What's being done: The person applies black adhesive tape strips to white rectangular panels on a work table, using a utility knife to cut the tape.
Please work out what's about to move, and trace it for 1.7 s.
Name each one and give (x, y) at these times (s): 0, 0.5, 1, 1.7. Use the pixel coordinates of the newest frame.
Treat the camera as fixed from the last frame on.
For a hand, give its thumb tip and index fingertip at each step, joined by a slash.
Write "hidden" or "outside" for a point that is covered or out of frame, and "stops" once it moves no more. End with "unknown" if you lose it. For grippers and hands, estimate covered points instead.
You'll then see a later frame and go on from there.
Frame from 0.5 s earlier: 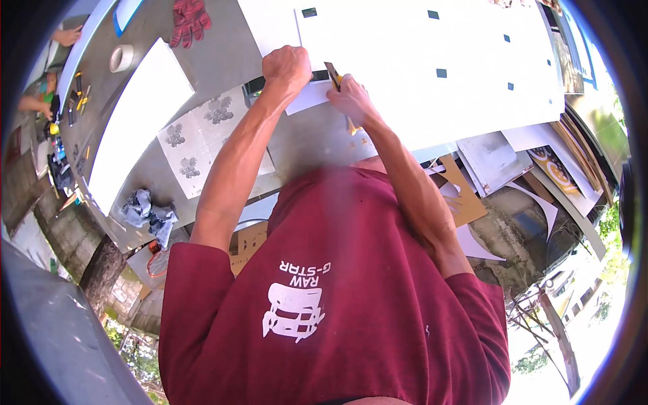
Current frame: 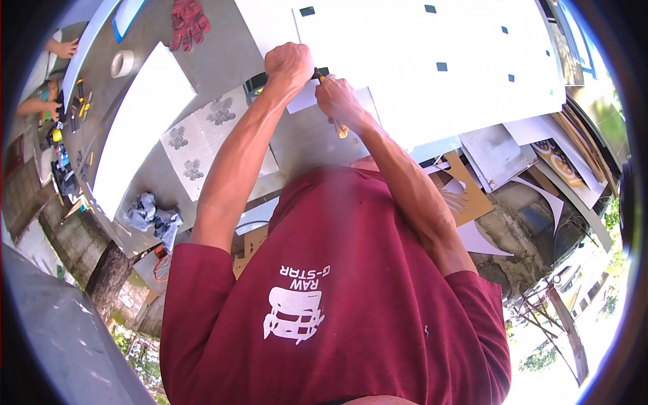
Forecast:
yellow utility knife: (330, 102) (342, 84) (337, 77) (350, 121)
black tape roll with yellow-green label: (260, 87) (261, 83) (227, 64) (238, 48)
left hand: (307, 70)/(296, 62) (303, 71)/(291, 64) (259, 34)/(252, 34) (282, 46)/(265, 16)
right hand: (322, 91)/(326, 96) (322, 77)/(341, 84) (315, 76)/(331, 82) (333, 123)/(335, 109)

